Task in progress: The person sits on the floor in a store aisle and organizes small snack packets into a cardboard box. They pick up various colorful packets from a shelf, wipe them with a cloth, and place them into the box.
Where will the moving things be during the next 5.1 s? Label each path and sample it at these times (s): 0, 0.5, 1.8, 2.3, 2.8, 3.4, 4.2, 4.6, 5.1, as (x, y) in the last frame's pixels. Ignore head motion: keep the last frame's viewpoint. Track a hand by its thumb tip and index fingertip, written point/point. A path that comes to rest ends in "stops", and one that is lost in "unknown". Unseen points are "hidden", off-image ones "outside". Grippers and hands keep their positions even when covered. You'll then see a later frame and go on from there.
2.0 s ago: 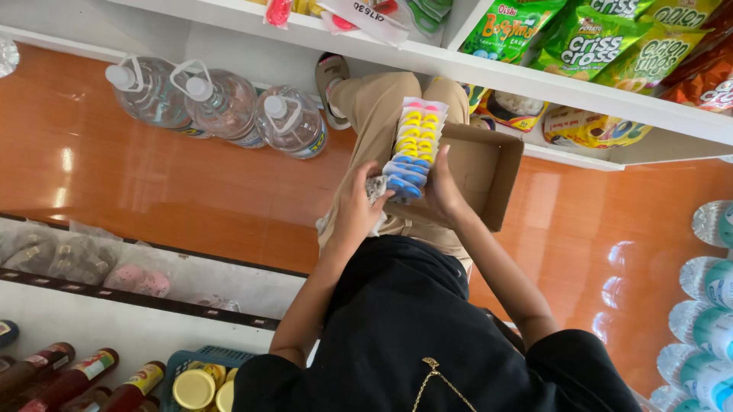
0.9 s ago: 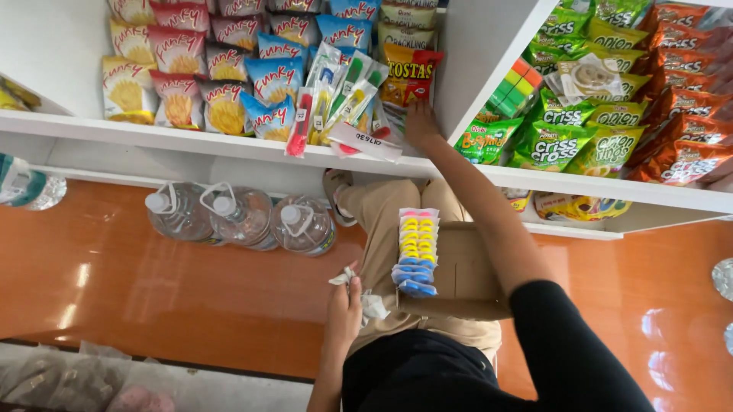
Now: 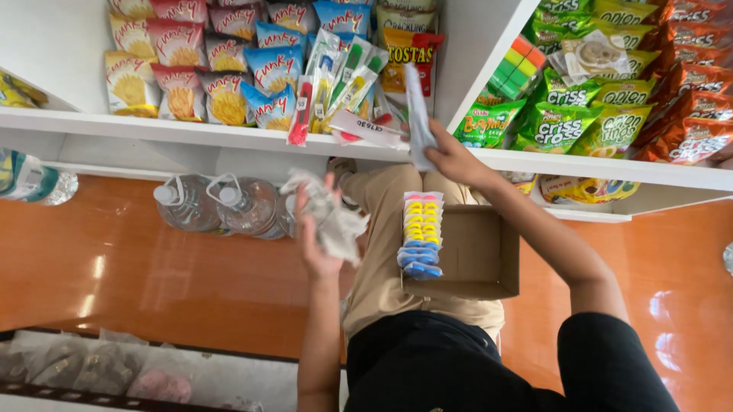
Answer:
white wiping cloth: (330, 217) (440, 226) (469, 257) (479, 216) (412, 180) (375, 217) (377, 259) (386, 244) (392, 247)
row of pink, yellow and blue scissors packets: (420, 235) (420, 235) (420, 235) (420, 235) (420, 235) (420, 235) (401, 226) (409, 221) (413, 225)
green scissors packet: (418, 117) (432, 173) (489, 212) (503, 218) (451, 221) (446, 215) (405, 270) (404, 262) (411, 267)
left hand: (304, 217)/(303, 182) (434, 170)/(441, 141) (460, 251)/(477, 229) (487, 186)/(496, 159) (403, 165)/(408, 156) (363, 201)/(371, 192) (413, 269)/(394, 256) (410, 260)/(396, 253) (417, 267)/(401, 259)
right hand: (421, 157)/(408, 119) (433, 247)/(422, 236) (507, 194)/(504, 173) (487, 190)/(471, 168) (447, 195)/(450, 172) (461, 195)/(455, 190) (412, 268)/(424, 242) (416, 283)/(405, 260) (416, 291)/(409, 259)

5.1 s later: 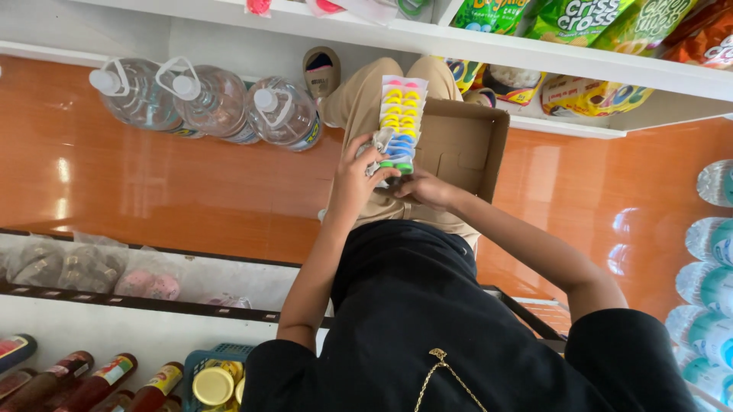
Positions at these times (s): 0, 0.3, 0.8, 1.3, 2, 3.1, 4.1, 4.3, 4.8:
white wiping cloth: (376, 147) (371, 140) (346, 148) (280, 155) (479, 65) (462, 106) (395, 177) (398, 167) (399, 155)
row of pink, yellow and blue scissors packets: (401, 120) (403, 120) (389, 114) (387, 106) (387, 106) (387, 106) (387, 106) (401, 93) (399, 83)
green scissors packet: (395, 169) (394, 167) (384, 163) (380, 154) (380, 154) (380, 154) (380, 154) (391, 139) (393, 127)
green scissors packet: (412, 6) (412, 6) outside outside (471, 75) (466, 107) (397, 147) (389, 143) (392, 132)
left hand: (402, 170)/(384, 161) (399, 177)/(379, 153) (376, 167)/(363, 155) (286, 156)/(250, 143) (460, 80)/(484, 44) (460, 126)/(461, 85) (389, 164)/(402, 161) (393, 156)/(404, 152) (389, 155)/(402, 130)
right hand: (399, 200)/(394, 168) (458, 152)/(459, 154) outside outside (456, 140)/(460, 100) (463, 97)/(446, 83) (416, 149)/(416, 102) (401, 151)/(407, 99) (407, 146)/(411, 86)

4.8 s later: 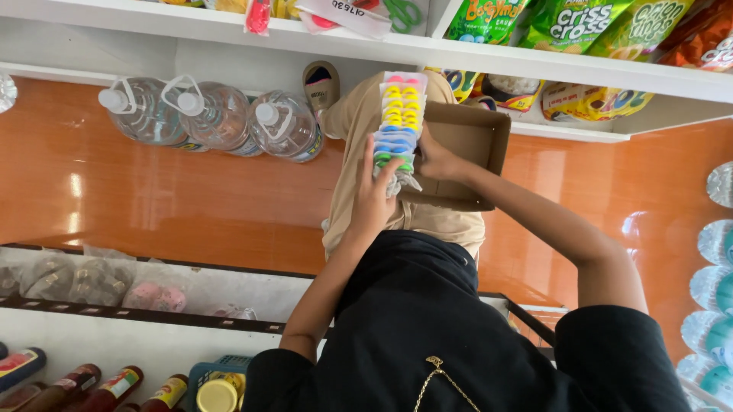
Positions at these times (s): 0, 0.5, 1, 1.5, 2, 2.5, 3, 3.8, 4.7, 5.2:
white wiping cloth: (401, 183) (394, 180) (327, 213) (304, 211) (446, 108) (393, 102) (440, 199) (405, 165) (366, 171) (366, 194)
row of pink, yellow and blue scissors packets: (400, 117) (405, 113) (393, 132) (393, 132) (393, 132) (393, 132) (393, 132) (393, 132) (397, 113) (398, 134)
green scissors packet: (394, 159) (399, 156) (388, 177) (388, 177) (388, 177) (388, 177) (388, 177) hidden (392, 157) (394, 176)
green scissors packet: (393, 166) (398, 164) (387, 186) (387, 186) (387, 186) (387, 186) (387, 186) hidden (391, 167) (393, 187)
green scissors packet: (401, 13) (401, 13) (395, 19) outside (414, 39) (448, 148) (477, 147) (466, 166) (394, 176) (393, 196)
left hand: (392, 182)/(404, 160) (393, 188)/(377, 138) (312, 210)/(307, 187) (277, 216)/(276, 185) (443, 116)/(458, 75) (415, 112)/(409, 80) (450, 211)/(459, 181) (433, 166)/(410, 138) (379, 173)/(361, 151) (384, 204)/(364, 155)
right hand: (410, 170)/(413, 113) (438, 123)/(437, 109) (412, 33)/outside (418, 19)/(417, 5) (435, 136)/(424, 112) (463, 125)/(464, 114) (489, 120)/(478, 93) (427, 176)/(484, 123) (416, 130)/(406, 164) (437, 119)/(410, 141)

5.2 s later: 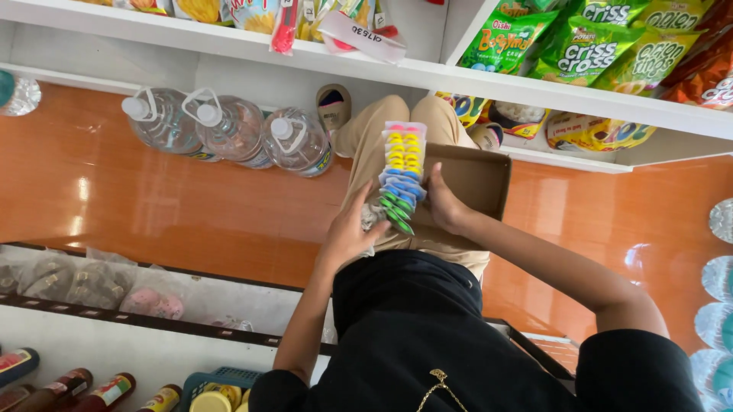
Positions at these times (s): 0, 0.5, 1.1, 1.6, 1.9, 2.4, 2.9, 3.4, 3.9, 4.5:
white wiping cloth: (370, 215) (395, 230) (392, 249) (381, 250) (377, 249) (397, 276) (395, 275) (386, 278) (376, 264) (360, 232)
row of pink, yellow and blue scissors packets: (403, 162) (412, 159) (403, 165) (397, 191) (391, 193) (400, 200) (392, 199) (398, 198) (392, 205) (371, 211)
green scissors packet: (397, 200) (407, 202) (403, 206) (394, 229) (391, 227) (400, 234) (392, 232) (395, 231) (387, 237) (361, 242)
green scissors packet: (396, 211) (411, 211) (406, 219) (394, 236) (393, 233) (401, 240) (392, 237) (396, 237) (388, 244) (360, 249)
green scissors packet: (397, 222) (412, 218) (410, 228) (394, 239) (395, 237) (401, 243) (392, 242) (396, 244) (388, 250) (359, 256)
left hand: (386, 226)/(370, 179) (399, 208)/(407, 195) (396, 216)/(380, 209) (409, 247)/(400, 228) (409, 247)/(366, 205) (405, 251)/(385, 227) (391, 254)/(373, 220) (418, 262)/(401, 215) (405, 250)/(385, 191) (359, 196)/(365, 173)
right hand: (441, 150)/(414, 168) (433, 170)/(407, 182) (416, 194)/(402, 200) (428, 234)/(415, 228) (403, 250)/(401, 219) (411, 261)/(422, 200) (396, 256)/(401, 219) (400, 247)/(397, 225) (394, 260)/(425, 187) (444, 266)/(442, 228)

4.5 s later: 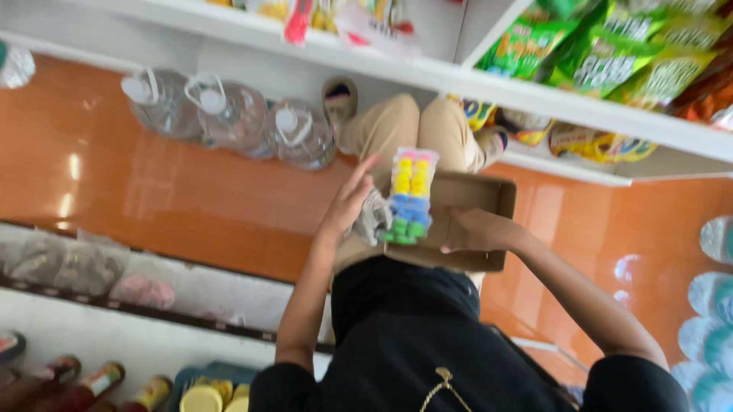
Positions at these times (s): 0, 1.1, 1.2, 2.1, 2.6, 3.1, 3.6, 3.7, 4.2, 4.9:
white wiping cloth: (370, 215) (323, 150) (404, 137) (358, 115) (372, 103) hidden hidden hidden (382, 140) (347, 146)
brown cardboard box: (460, 217) (460, 217) (460, 217) (460, 217) (460, 217) (460, 217) (460, 217) (460, 217) (460, 217) (440, 215)
red cutter packet: (376, 27) (415, 74) (397, 75) (404, 126) (409, 116) (408, 153) (477, 142) (482, 144) (434, 180) (419, 168)
left hand: (371, 178)/(376, 156) (299, 129)/(302, 114) (400, 123)/(404, 114) (387, 97)/(384, 71) (357, 56)/(357, 48) (415, 57)/(395, 66) (442, 126)/(448, 121) (443, 132)/(455, 118) (413, 117)/(413, 92) (349, 114)/(341, 97)
right hand: (451, 253)/(450, 216) (416, 112)/(414, 88) (411, 129)/(406, 104) (412, 143)/(389, 134) (406, 157)/(401, 122) (416, 184)/(397, 137) (501, 129)/(462, 145) (516, 113)/(461, 152) (437, 185)/(440, 180) (460, 179)/(467, 180)

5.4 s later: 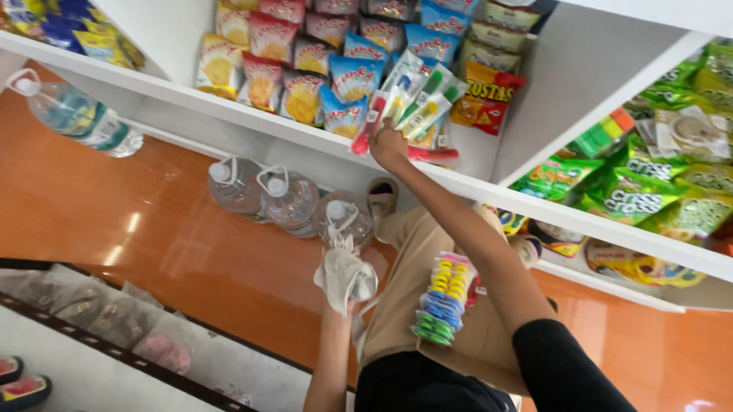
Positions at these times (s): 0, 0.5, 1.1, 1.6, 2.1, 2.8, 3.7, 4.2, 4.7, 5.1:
white wiping cloth: (344, 275) (344, 264) (455, 181) (449, 201) (504, 250) (453, 225) (416, 261) (415, 262) (420, 257) (465, 243)
brown cardboard box: (487, 338) (487, 338) (487, 338) (487, 338) (487, 338) (490, 314) (480, 311) (486, 316) stops
red cutter packet: (473, 292) (473, 292) (473, 292) (473, 292) (473, 292) (473, 292) (473, 292) (479, 265) (472, 262) (465, 288)
red cutter packet: (369, 124) (397, 111) (502, 253) (518, 251) (521, 225) (534, 254) (480, 249) (488, 256) (499, 255) (573, 266)
left hand: (323, 239)/(340, 231) (315, 236)/(334, 233) (470, 177)/(460, 181) (470, 210)/(458, 189) (515, 269)/(514, 254) (481, 225)/(463, 221) (447, 242)/(425, 240) (451, 252)/(433, 245) (452, 249)/(437, 238) (491, 258)/(487, 241)
right hand: (370, 138)/(385, 122) (396, 128)/(397, 127) (464, 255)/(453, 242) (454, 262)/(485, 217) (490, 256)/(482, 248) (487, 278)/(494, 238) (490, 271)/(496, 270) (458, 271)/(467, 246) (464, 269)/(472, 248) (510, 276)/(510, 247)

